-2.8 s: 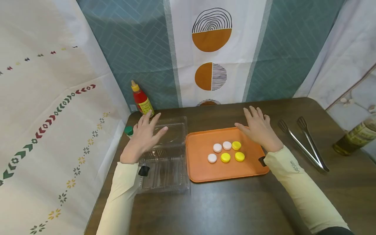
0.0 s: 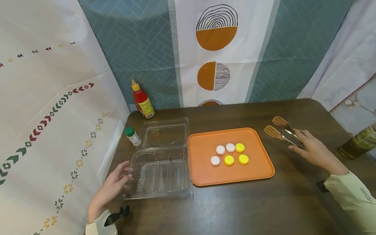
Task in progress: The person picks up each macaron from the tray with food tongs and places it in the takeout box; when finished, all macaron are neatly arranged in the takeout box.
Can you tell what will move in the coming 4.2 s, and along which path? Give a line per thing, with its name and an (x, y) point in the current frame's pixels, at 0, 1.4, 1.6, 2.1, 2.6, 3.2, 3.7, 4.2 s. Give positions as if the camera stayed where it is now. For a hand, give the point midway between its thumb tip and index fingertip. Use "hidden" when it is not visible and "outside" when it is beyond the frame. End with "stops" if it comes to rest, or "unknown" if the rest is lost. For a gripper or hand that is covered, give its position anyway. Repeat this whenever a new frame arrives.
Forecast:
metal food tongs: (292, 137) (266, 148) (266, 147) (261, 140) (249, 136) (222, 138) (200, 144) (181, 151)
yellow macaron: (240, 148) (240, 148) (240, 146) (236, 141) (223, 138) (197, 142) (175, 150) (157, 159)
right hand: (290, 138) (264, 151) (264, 150) (260, 144) (247, 140) (222, 142) (200, 147) (183, 153)

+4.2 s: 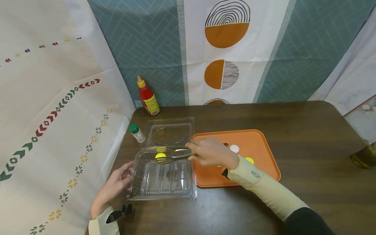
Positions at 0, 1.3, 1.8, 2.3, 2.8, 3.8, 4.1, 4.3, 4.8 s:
metal food tongs: (185, 153) (178, 157) (189, 154) (211, 149) (232, 149) (261, 153) (260, 153) (260, 150) (254, 145)
yellow macaron: (160, 158) (154, 167) stops
pale pink macaron: (234, 149) (234, 149) (234, 149) (234, 149) (234, 149) (234, 149) (233, 149) (232, 146) (226, 140)
right hand: (187, 154) (175, 160) (188, 156) (210, 152) (229, 151) (258, 156) (258, 157) (258, 155) (250, 150)

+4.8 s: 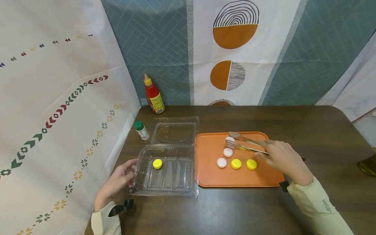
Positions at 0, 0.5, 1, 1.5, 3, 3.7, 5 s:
metal food tongs: (258, 147) (243, 146) (219, 147) (195, 157) (204, 150) (247, 152) (250, 151)
pale pink macaron: (230, 141) (214, 142) (190, 145) (170, 159) (169, 165) stops
right hand: (254, 152) (239, 150) (215, 150) (195, 161) (201, 152) (244, 156) (247, 156)

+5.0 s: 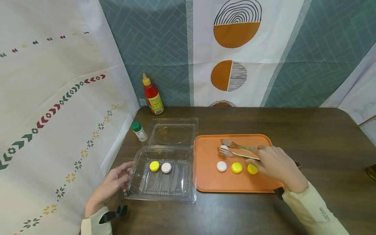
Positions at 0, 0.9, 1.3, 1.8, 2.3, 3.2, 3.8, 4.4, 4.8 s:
metal food tongs: (251, 154) (221, 150) (206, 157) (201, 160) (200, 160) (223, 156) (238, 160) (251, 165) (250, 165)
pale pink macaron: (224, 149) (193, 149) (180, 159) (180, 165) stops
right hand: (248, 159) (217, 153) (206, 162) (202, 166) (197, 167) (218, 158) (232, 162) (246, 168) (246, 172)

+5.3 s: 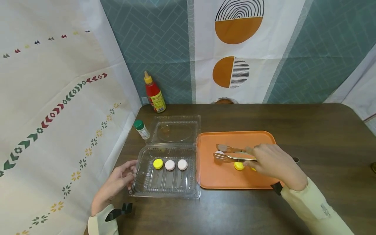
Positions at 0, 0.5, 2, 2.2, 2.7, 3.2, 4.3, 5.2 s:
metal food tongs: (248, 155) (239, 147) (184, 165) (181, 170) (177, 175) (177, 175) (197, 166) (234, 166)
pale pink macaron: (219, 155) (210, 145) (160, 170) (158, 175) (155, 181) stops
right hand: (245, 162) (233, 151) (184, 172) (181, 176) (176, 181) (175, 179) (196, 169) (231, 171)

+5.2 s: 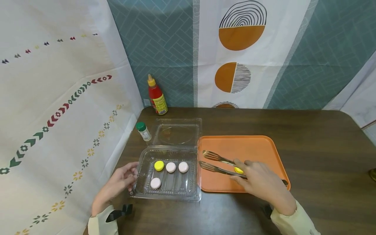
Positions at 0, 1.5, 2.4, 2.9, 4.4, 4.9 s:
metal food tongs: (235, 169) (281, 183) (287, 184) (282, 175) (227, 153) (212, 162)
yellow macaron: (256, 169) (256, 169) (256, 168) (250, 161) (195, 148) (182, 161)
right hand: (232, 174) (276, 185) (284, 187) (277, 176) (223, 157) (209, 167)

